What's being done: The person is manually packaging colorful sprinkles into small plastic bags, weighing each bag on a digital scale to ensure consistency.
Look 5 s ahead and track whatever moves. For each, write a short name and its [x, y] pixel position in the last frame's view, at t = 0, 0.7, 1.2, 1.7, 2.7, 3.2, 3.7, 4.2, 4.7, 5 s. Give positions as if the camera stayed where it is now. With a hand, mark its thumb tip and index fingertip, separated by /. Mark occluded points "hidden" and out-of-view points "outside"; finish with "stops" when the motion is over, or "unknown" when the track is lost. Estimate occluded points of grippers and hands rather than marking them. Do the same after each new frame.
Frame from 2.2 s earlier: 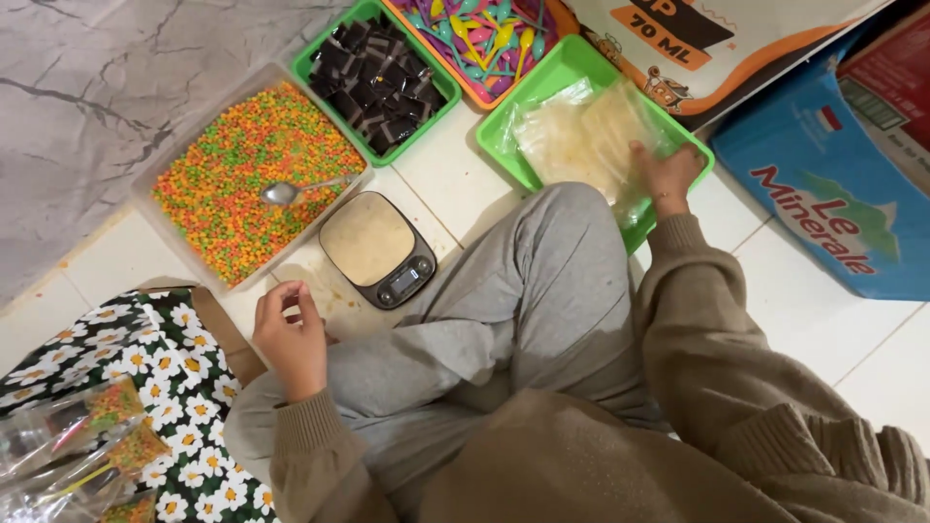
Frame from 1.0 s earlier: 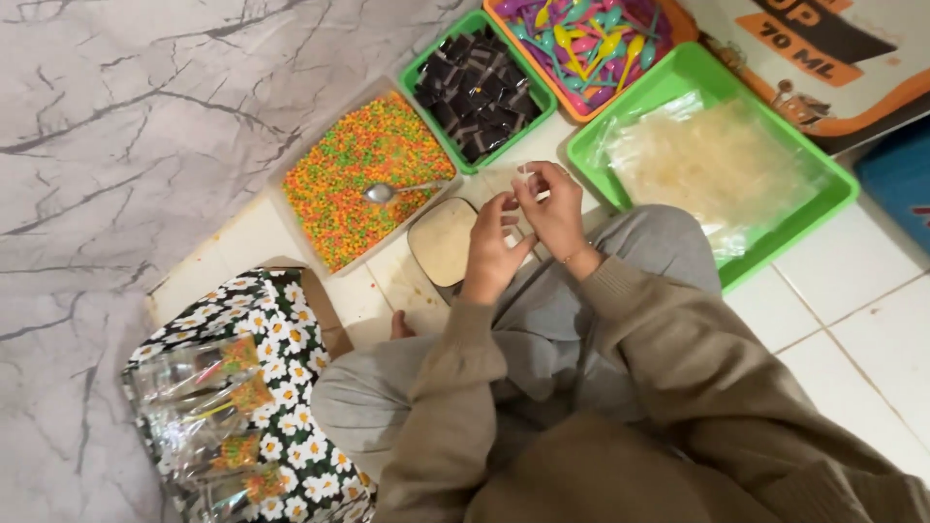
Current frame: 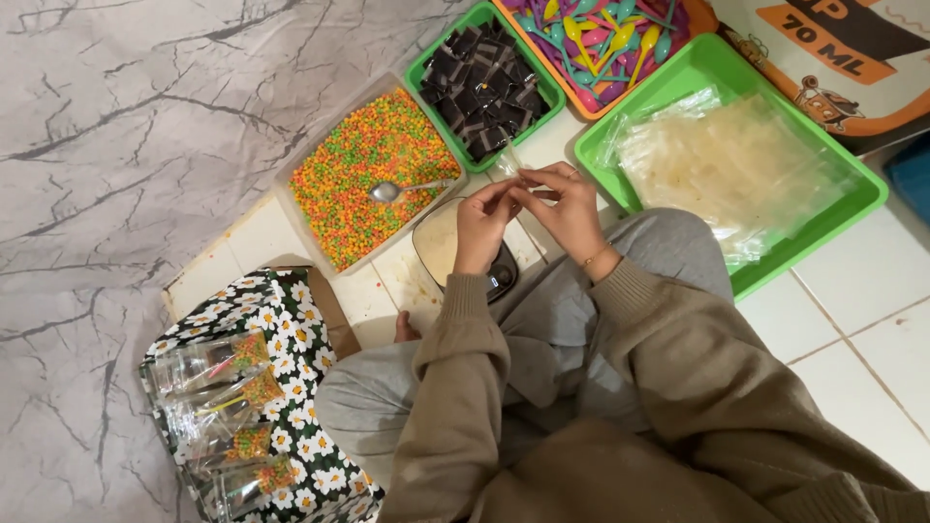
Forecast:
small clear plastic bag: [506, 171] [502, 181] [521, 176] [517, 178] [518, 195] [517, 184] [519, 177] [513, 187] [480, 216] [341, 241]
small pink plastic spoon: hidden hidden hidden hidden hidden hidden [571, 86] [524, 170] [478, 218] [339, 227]
left hand: [513, 189]/[516, 180] [528, 202]/[525, 200] [533, 195]/[535, 197] [516, 201]/[515, 215] [540, 224]/[514, 158] [548, 208]/[515, 154] [546, 191]/[509, 156] [548, 199]/[502, 160] [518, 226]/[459, 193] [382, 236]/[326, 228]
right hand: [510, 192]/[517, 171] [524, 188]/[526, 185] [532, 188]/[532, 184] [540, 195]/[539, 185] [558, 194]/[552, 181] [573, 98]/[571, 86] [572, 73]/[568, 67] [514, 184]/[515, 173] [491, 213]/[481, 203] [445, 179]/[437, 175]

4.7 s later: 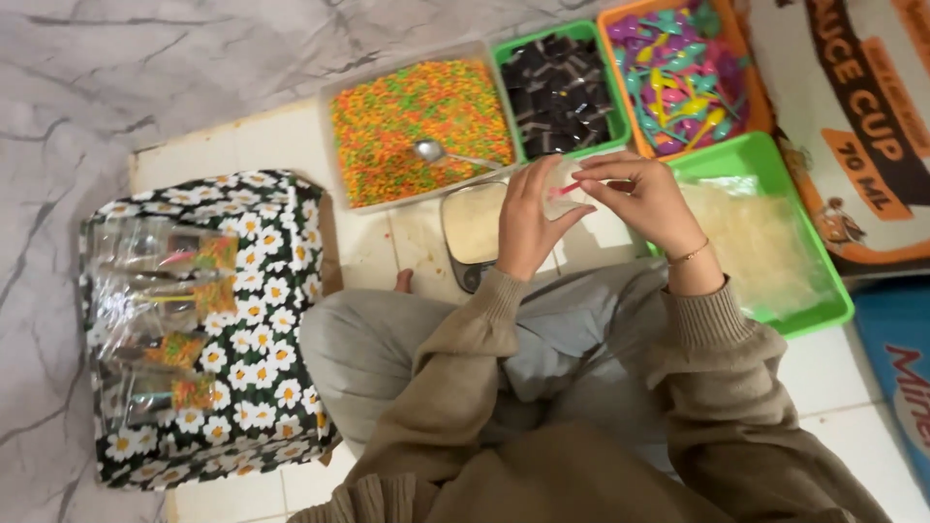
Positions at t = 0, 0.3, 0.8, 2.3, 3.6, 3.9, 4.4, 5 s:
small clear plastic bag: [564, 189] [421, 153] [329, 110] [342, 111] [350, 110] [354, 106] [357, 109] [366, 112]
small pink plastic spoon: [568, 189] [426, 138] [336, 101] [349, 103] hidden [361, 100] [364, 106] hidden
metal spoon: [446, 155] [444, 156] [441, 156] [431, 117] [428, 111] [433, 148] [428, 111] [341, 75]
left hand: [591, 213]/[558, 158] [462, 166]/[415, 134] [367, 117]/[321, 94] [377, 120]/[327, 97] [370, 109]/[342, 97] [388, 112]/[332, 90] [391, 115]/[338, 93] [398, 123]/[348, 93]
right hand: [583, 189]/[578, 177] [539, 141]/[534, 134] [485, 164]/[495, 160] [465, 97]/[458, 102] [462, 86]/[458, 92] [457, 126]/[455, 134] [485, 83]/[474, 86] [368, 51]/[367, 53]

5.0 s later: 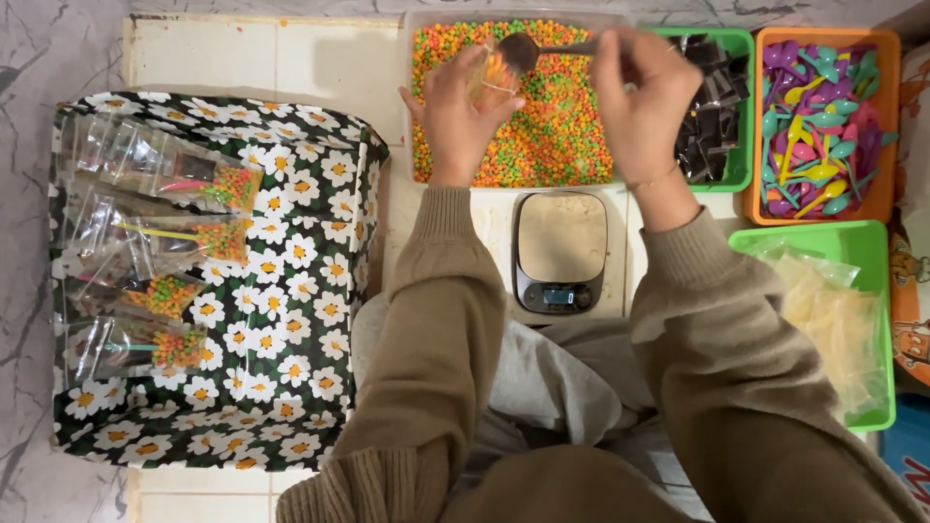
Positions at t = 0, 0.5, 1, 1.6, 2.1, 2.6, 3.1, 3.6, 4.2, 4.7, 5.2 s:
small clear plastic bag: [494, 80] [486, 72] [479, 68] [488, 78] [491, 71] [482, 75] [569, 144] [578, 253] [571, 261] stops
small pink plastic spoon: hidden hidden [493, 60] [500, 70] [502, 64] [536, 98] [576, 137] [599, 252] [589, 262] stops
metal spoon: [542, 51] [583, 110] [558, 129] [565, 44] [553, 42] [573, 146] [567, 150] [560, 155] stops
left hand: [523, 105]/[485, 51] [519, 100]/[480, 49] [515, 94]/[472, 47] [517, 100]/[476, 52] [521, 99]/[479, 49] [501, 81]/[484, 61] [586, 169]/[557, 105] [532, 276]/[519, 253] [509, 281]/[500, 262] [489, 275]/[488, 263] [494, 273]/[493, 264]
right hand: [601, 39]/[593, 39] [621, 91]/[615, 87] [616, 110]/[604, 109] [669, 38]/[647, 42] [629, 39]/[617, 37] [631, 159]/[620, 159] [601, 191]/[636, 135] [635, 256]/[635, 244] [603, 264]/[624, 252] [780, 301]/[787, 293] [763, 297]/[767, 288]

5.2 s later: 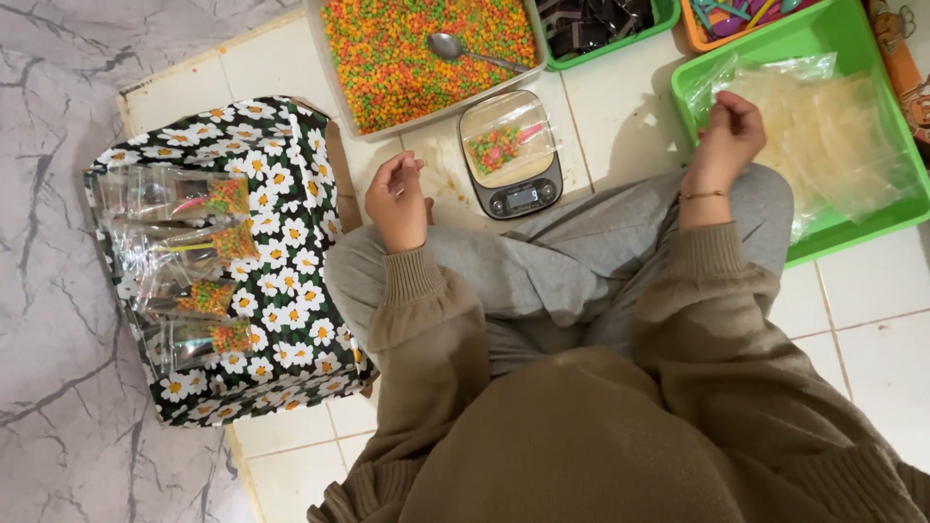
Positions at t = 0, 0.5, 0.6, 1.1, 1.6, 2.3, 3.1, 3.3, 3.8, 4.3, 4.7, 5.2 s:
small clear plastic bag: [510, 142] [510, 142] [505, 137] [523, 97] [503, 61] [503, 60] [516, 87] [509, 78] [515, 77] [521, 85] [522, 86] [528, 97]
small pink plastic spoon: [523, 137] [523, 137] [521, 132] [531, 90] [510, 47] [503, 48] [511, 55] [513, 57] [520, 63] hidden hidden hidden
dark chocolate sachet: hidden hidden hidden hidden outside [601, 5] [535, 96] [532, 89] [548, 93] [551, 99] [549, 99] [556, 111]
left hand: [410, 162]/[412, 157] [418, 154]/[422, 150] [424, 151]/[427, 148] [550, 136]/[525, 54] [557, 100]/[510, 33] [560, 94]/[509, 34] [576, 121]/[530, 33] [561, 98]/[545, 53] [539, 71]/[533, 61] [551, 81]/[555, 74] stops
right hand: [721, 109]/[719, 97] [553, 128]/[564, 119] [551, 132]/[553, 128] [536, 112]/[540, 113] [640, 9]/outside [591, 2]/outside [549, 95]/[551, 94] [562, 89]/[558, 90] [569, 81]/[571, 71] [560, 83]/[560, 71] [558, 84]/[557, 75] [579, 96]/[580, 85]

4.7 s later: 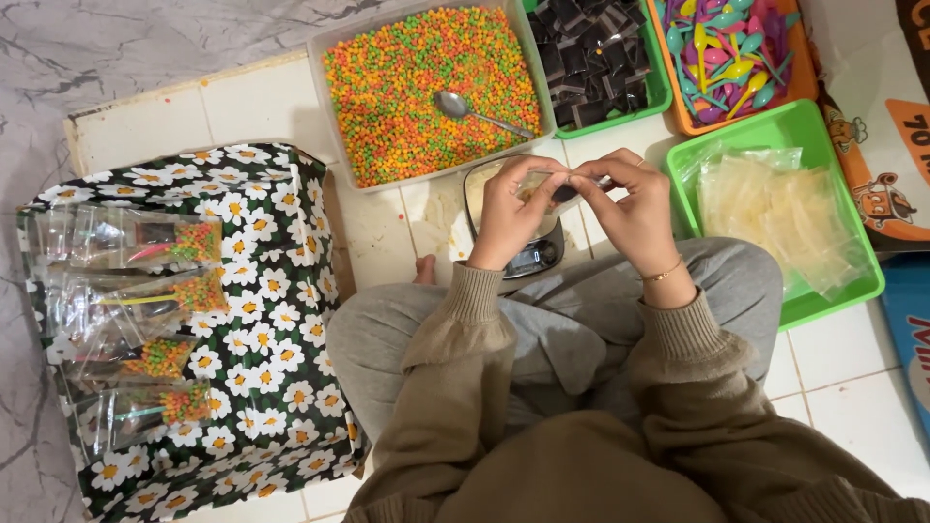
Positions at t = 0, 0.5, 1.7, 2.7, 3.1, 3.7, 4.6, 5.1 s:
small clear plastic bag: [557, 195] [566, 205] [438, 348] [111, 400] [104, 391] [104, 393] [125, 387] [117, 377]
dark chocolate sachet: [564, 193] [571, 205] hidden [111, 386] [110, 379] [110, 378] [124, 373] [117, 365]
left hand: [563, 178]/[566, 172] [564, 182]/[576, 178] [417, 368]/[412, 356] [90, 410]/[73, 413] [112, 398]/[54, 416] [85, 394]/[76, 396] [96, 392]/[94, 397] [82, 386]/[81, 373]
right hand: [572, 180]/[573, 173] [589, 190]/[592, 181] [469, 333]/[459, 318] [588, 234]/[578, 222] stops

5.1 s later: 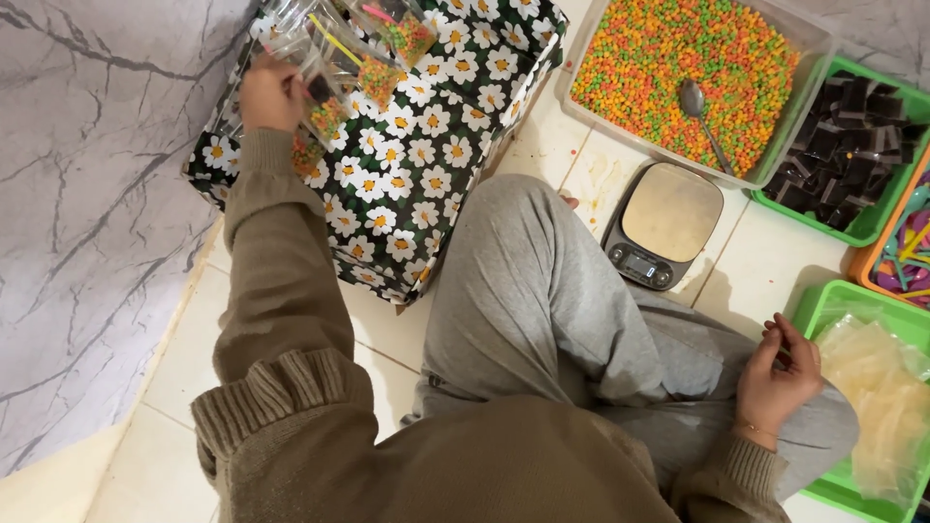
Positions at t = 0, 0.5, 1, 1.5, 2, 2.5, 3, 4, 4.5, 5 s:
small clear plastic bag: [315, 99] [312, 96] [322, 96] [386, 114] [498, 144] stops
small pink plastic spoon: hidden hidden [308, 90] [345, 97] [396, 108] [471, 124] stops
dark chocolate sachet: [318, 90] [312, 87] [325, 89] [367, 98] [426, 111] [514, 131] stops
small clear plastic bag: hidden hidden hidden hidden hidden hidden hidden outside [919, 285] [864, 269]
left hand: [291, 82]/[299, 72] [282, 77]/[281, 66] [272, 74]/[275, 50] [494, 111]/[500, 97] [683, 176]/[686, 171] [663, 165]/[673, 164] [663, 163]/[673, 161] [909, 293]/[885, 270] [880, 272]/[878, 267] [872, 276]/[859, 268]
right hand: [771, 335]/[776, 316] [772, 336]/[775, 319] [772, 338]/[777, 319] [795, 355]/[808, 336] outside [868, 459]/[873, 501] [849, 464]/[872, 505] [921, 297]/[926, 312] [883, 292]/[916, 292] [859, 289]/[877, 280]

